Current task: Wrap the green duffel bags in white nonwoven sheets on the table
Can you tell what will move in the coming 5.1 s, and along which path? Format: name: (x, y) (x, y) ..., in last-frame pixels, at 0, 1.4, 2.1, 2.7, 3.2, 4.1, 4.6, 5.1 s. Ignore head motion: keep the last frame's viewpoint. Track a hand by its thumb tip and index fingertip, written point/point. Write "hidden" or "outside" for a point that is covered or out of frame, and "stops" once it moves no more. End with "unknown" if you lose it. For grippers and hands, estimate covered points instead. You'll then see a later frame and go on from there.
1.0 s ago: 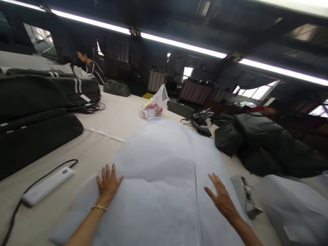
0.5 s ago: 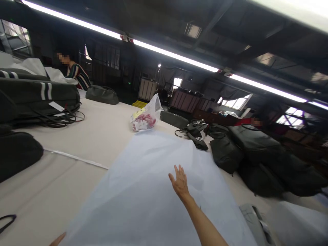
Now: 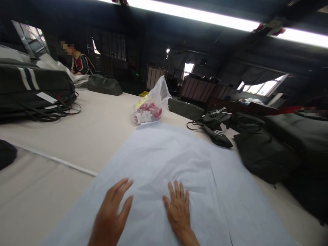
white nonwoven sheet: (167, 191) (169, 184) (176, 175) (176, 169) (176, 169) (180, 166) (178, 167) (177, 166)
left hand: (137, 180)/(136, 169) (152, 169)/(153, 159) (195, 170)/(194, 168) (194, 164)/(194, 166) (190, 159)/(190, 161) (189, 157)/(190, 158) (192, 160)/(192, 160) (188, 158)/(187, 160)
right hand: (165, 198)/(169, 184) (179, 189)/(183, 176) (196, 188)/(191, 184) (204, 161)/(203, 165) (216, 170)/(218, 168) (201, 166)/(201, 172) (194, 154)/(196, 150) (217, 169)/(215, 165)

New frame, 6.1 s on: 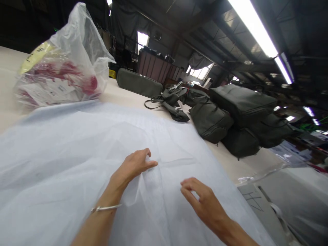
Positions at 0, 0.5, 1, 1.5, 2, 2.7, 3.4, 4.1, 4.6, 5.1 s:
left hand: (152, 162)/(150, 159) (143, 154)/(144, 154) (144, 147)/(144, 148) (143, 145)/(143, 146) (141, 164)/(145, 164) (135, 146)/(138, 142) (128, 144)/(131, 138) (145, 158)/(143, 152) (136, 158)/(150, 147) (147, 158)/(144, 146)
right hand: (183, 193)/(180, 198) (162, 176)/(167, 164) (168, 243)/(170, 244) (170, 199)/(167, 201) (168, 163)/(166, 155) (175, 164)/(174, 165) (148, 165)/(147, 163) (149, 159)/(152, 148) (155, 158)/(156, 146) (157, 157)/(163, 148)

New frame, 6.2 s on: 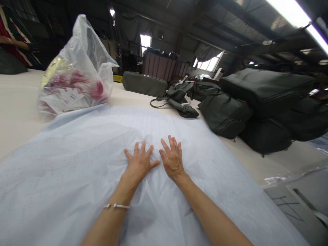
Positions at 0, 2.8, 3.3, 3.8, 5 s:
white nonwoven sheet: (141, 178) (161, 173) (168, 172) (140, 178) (135, 173)
left hand: (157, 160)/(153, 146) (161, 156)/(159, 147) (160, 155)/(160, 148) (163, 159)/(162, 148) (166, 160)/(162, 148)
right hand: (162, 150)/(162, 141) outside outside unknown

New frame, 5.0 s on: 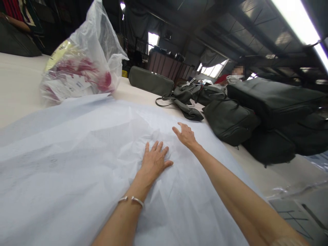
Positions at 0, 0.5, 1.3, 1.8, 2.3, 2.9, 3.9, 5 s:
white nonwoven sheet: (138, 171) (139, 183) (138, 223) outside (140, 244) outside outside hidden
left hand: (172, 160)/(168, 147) (175, 144)/(169, 133) outside unknown
right hand: (173, 129)/(177, 127) (177, 137)/(178, 128) (169, 159)/(163, 158) (171, 168)/(169, 152) (161, 168)/(161, 152) outside/(178, 208) outside unknown

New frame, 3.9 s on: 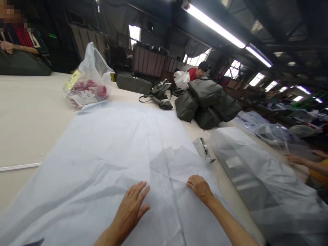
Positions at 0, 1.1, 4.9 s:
white nonwoven sheet: (128, 171) (121, 194) (125, 168)
left hand: (145, 204)/(149, 187) outside unknown
right hand: (188, 183)/(188, 185) (159, 244)/(154, 243) (145, 142)/(150, 136)

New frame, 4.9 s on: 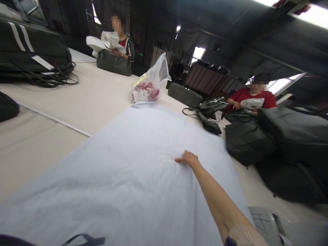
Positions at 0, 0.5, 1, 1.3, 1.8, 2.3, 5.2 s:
white nonwoven sheet: (143, 178) (146, 177) (143, 213) outside outside outside outside
right hand: (175, 160)/(183, 157) (183, 157)/(190, 150) (215, 199)/(211, 190) unknown

